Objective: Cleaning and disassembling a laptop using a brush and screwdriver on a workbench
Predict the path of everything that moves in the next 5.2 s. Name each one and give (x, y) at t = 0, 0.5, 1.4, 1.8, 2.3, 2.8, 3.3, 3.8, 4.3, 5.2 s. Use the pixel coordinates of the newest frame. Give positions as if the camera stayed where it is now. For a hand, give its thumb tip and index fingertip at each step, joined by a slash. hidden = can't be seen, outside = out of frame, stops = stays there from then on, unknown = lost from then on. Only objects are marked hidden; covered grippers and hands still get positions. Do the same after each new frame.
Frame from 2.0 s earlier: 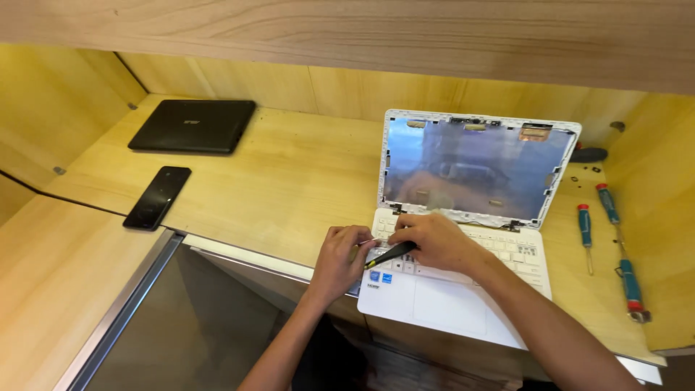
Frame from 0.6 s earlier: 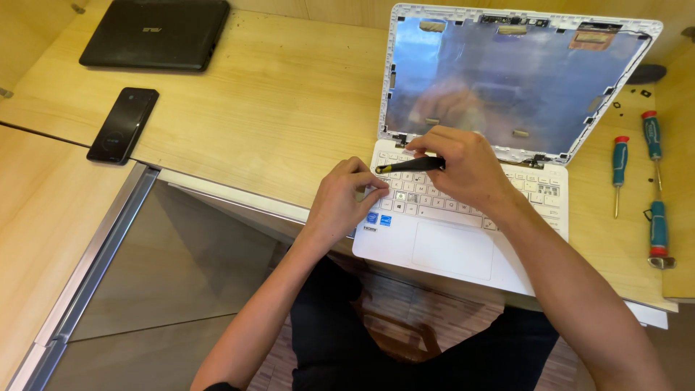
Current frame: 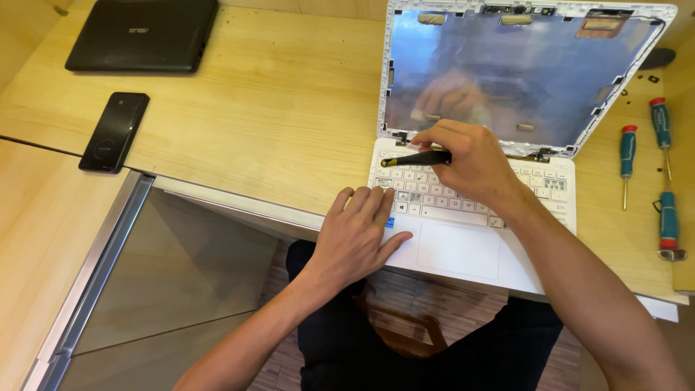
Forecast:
black-handled brush with yellow tip: (426, 159) (435, 163) (420, 173) (420, 175) (422, 173) (420, 187) (412, 195) (406, 211) (408, 208) (438, 170)
left hand: (407, 232)/(390, 192) (400, 234)/(392, 192) (378, 188)/(376, 180) (378, 182)/(379, 178) (377, 189)/(376, 183) (370, 196)/(376, 189) (372, 196)/(376, 186) (369, 193)/(378, 186) (370, 193)/(377, 188) (373, 196)/(383, 188)
right hand: (420, 149)/(418, 144) (420, 181)/(414, 170) (423, 176)/(411, 169) (422, 178)/(413, 169) (423, 177)/(411, 167) (423, 185)/(399, 180) (425, 194)/(396, 184) (417, 198)/(409, 198) (428, 202)/(415, 198) (431, 163)/(416, 155)

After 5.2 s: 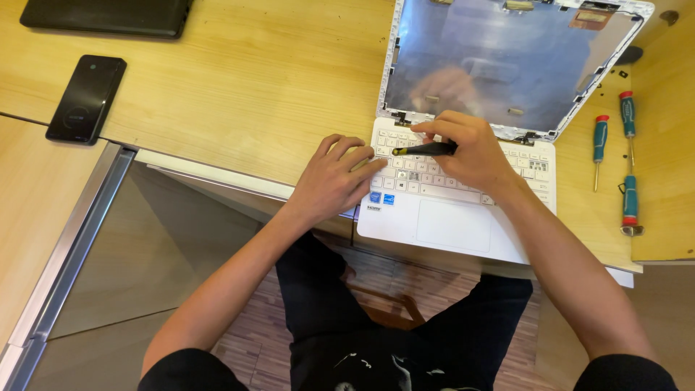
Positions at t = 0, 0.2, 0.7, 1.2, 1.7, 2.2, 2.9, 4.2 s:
black-handled brush with yellow tip: (434, 149) (424, 163) (434, 155) (444, 147) (391, 147) (387, 149) (376, 120) (591, 119)
left hand: (372, 172)/(382, 164) (379, 176)/(377, 167) (377, 166)/(382, 160) (374, 164)/(380, 163) (374, 165)/(376, 158) (374, 159)/(372, 156) (380, 167)/(374, 140) (368, 168)/(364, 173)
right hand: (427, 142)/(414, 133) (421, 150)/(410, 145) (428, 141)/(418, 135) (424, 142)/(422, 140) (394, 160)/(386, 153) (391, 162)/(387, 152) (387, 164)/(390, 155) (566, 103)/(570, 114)

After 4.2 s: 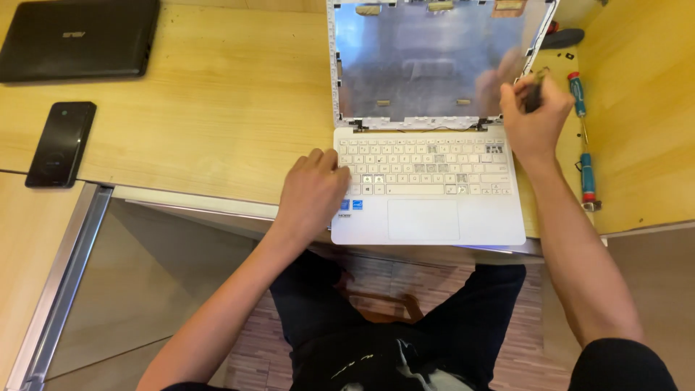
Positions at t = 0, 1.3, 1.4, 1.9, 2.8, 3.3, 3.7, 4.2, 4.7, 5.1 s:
black-handled brush with yellow tip: (533, 96) (496, 117) (494, 116) (549, 122) (426, 158) (426, 162) (427, 147) (500, 157) (569, 171) (572, 175)
small white keycap: hidden hidden hidden hidden (369, 192) (365, 193) (351, 208) (349, 180) (347, 151) hidden
left hand: (336, 179)/(333, 185) (388, 193)/(382, 178) (388, 189)/(379, 178) (390, 187)/(380, 182) (371, 196)/(359, 199) (371, 195)/(359, 200) (355, 209)/(350, 217) (354, 197)/(345, 190) (347, 153)/(340, 152) (391, 179)/(387, 181)
right hand: (508, 84)/(513, 94) (490, 104)/(497, 113) (489, 103)/(498, 114) (547, 104)/(530, 90) (395, 172)/(391, 165) (394, 178)/(392, 172) (422, 149)/(429, 158) (466, 152)/(461, 140) (543, 147)/(540, 141) (545, 150)/(541, 144)

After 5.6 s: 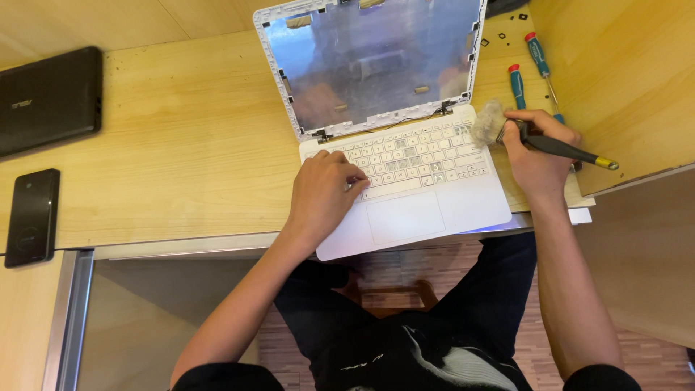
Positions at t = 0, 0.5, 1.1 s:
left hand: (369, 182)/(364, 181) (364, 196)/(361, 191) (370, 180)/(370, 185)

